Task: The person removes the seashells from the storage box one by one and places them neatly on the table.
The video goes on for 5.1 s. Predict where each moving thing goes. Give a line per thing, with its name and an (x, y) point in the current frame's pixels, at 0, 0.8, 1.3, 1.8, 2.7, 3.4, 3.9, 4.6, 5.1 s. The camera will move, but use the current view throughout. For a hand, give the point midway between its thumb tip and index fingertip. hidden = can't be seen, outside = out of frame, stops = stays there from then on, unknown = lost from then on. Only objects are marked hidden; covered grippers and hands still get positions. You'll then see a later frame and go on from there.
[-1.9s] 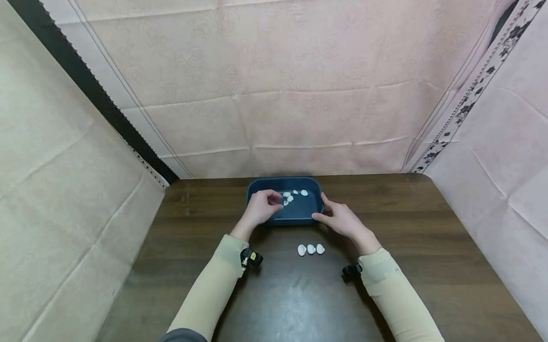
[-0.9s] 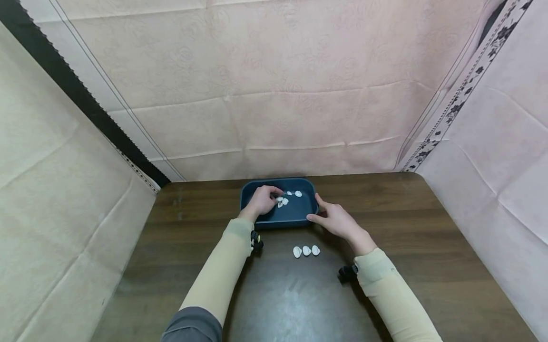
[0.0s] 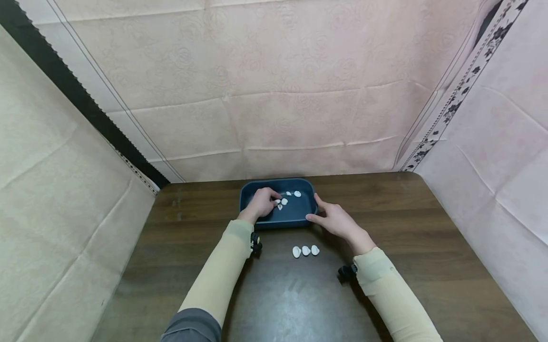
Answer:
white oval seashell: (277, 201) (277, 195) (276, 193) (276, 191) (276, 204) (276, 223) (274, 227) (280, 239) (283, 247)
left hand: (278, 201) (277, 194) (276, 189) (276, 186) (282, 203) (280, 223) (277, 227) (282, 241) (285, 249)

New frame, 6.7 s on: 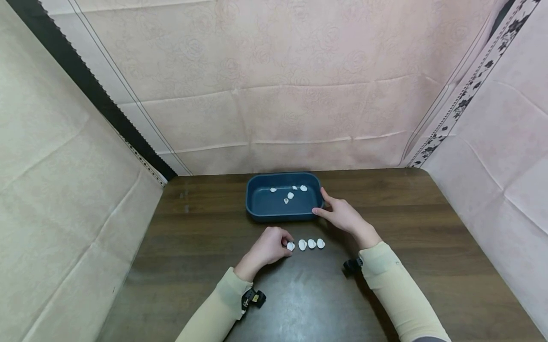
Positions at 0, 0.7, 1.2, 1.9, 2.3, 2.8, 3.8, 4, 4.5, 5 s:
left hand: (291, 249) (293, 248) (293, 247) (291, 244) (292, 231) (284, 201) (289, 193) stops

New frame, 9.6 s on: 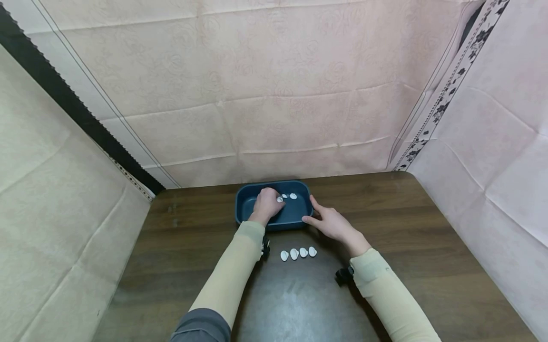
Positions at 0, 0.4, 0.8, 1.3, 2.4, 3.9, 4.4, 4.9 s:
white oval seashell: (280, 199) (280, 198) (280, 193) (272, 203) (270, 250) (275, 256) stops
left hand: (281, 204) (279, 203) (281, 193) (274, 204) (271, 253) (277, 259) stops

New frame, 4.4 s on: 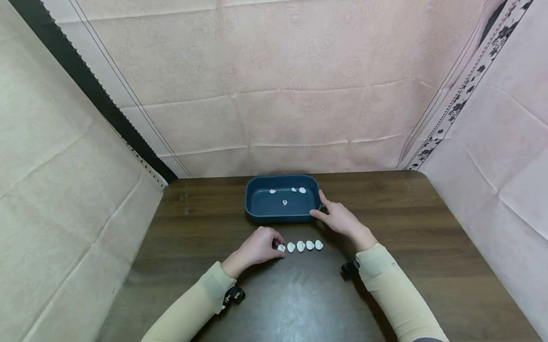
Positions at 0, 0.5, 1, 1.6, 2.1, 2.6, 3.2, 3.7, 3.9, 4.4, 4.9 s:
left hand: (282, 250) (283, 249) (281, 235) (276, 197) (270, 191) (272, 191) stops

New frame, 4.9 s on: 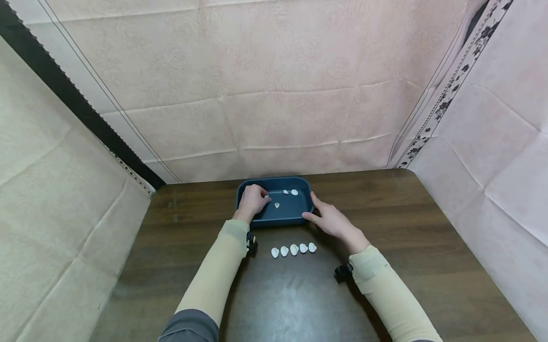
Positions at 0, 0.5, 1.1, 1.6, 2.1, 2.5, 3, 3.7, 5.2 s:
small white seashell: (266, 197) (267, 196) (267, 194) (265, 190) (261, 198) (259, 216) (257, 234) (258, 243) (265, 254)
left hand: (268, 197) (268, 197) (268, 193) (266, 191) (262, 199) (261, 217) (257, 235) (259, 245) (267, 256)

